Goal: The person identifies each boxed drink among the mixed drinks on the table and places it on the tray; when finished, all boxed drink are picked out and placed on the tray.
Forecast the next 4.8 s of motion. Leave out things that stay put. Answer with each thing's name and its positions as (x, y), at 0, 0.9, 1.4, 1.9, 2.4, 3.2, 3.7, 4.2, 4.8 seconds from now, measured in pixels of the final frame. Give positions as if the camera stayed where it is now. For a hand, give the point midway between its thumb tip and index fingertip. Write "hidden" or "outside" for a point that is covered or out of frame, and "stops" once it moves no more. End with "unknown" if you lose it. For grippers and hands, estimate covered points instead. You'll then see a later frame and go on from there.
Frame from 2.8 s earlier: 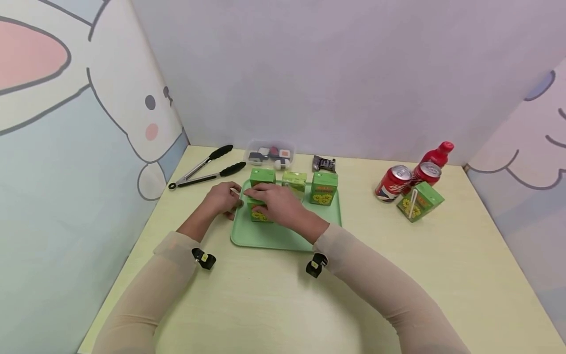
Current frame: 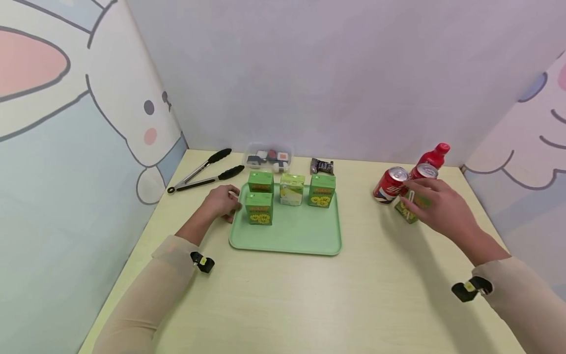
green juice box with white straw: (412, 206) (415, 204) (415, 204) (420, 202) (410, 201) (375, 195) (352, 193) (339, 198) (309, 204)
right hand: (410, 197) (420, 195) (419, 197) (424, 195) (412, 195) (376, 187) (349, 184) (334, 190) (302, 198)

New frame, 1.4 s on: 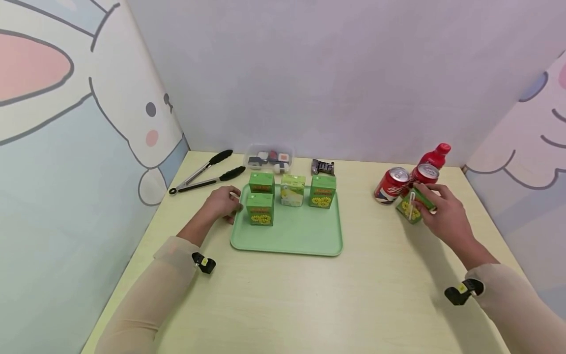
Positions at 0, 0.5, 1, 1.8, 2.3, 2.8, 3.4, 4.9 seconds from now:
green juice box with white straw: (416, 204) (420, 202) (410, 201) (375, 195) (352, 193) (339, 198) (309, 204) (288, 211)
right hand: (420, 198) (425, 196) (413, 195) (377, 187) (350, 185) (334, 190) (303, 199) (280, 206)

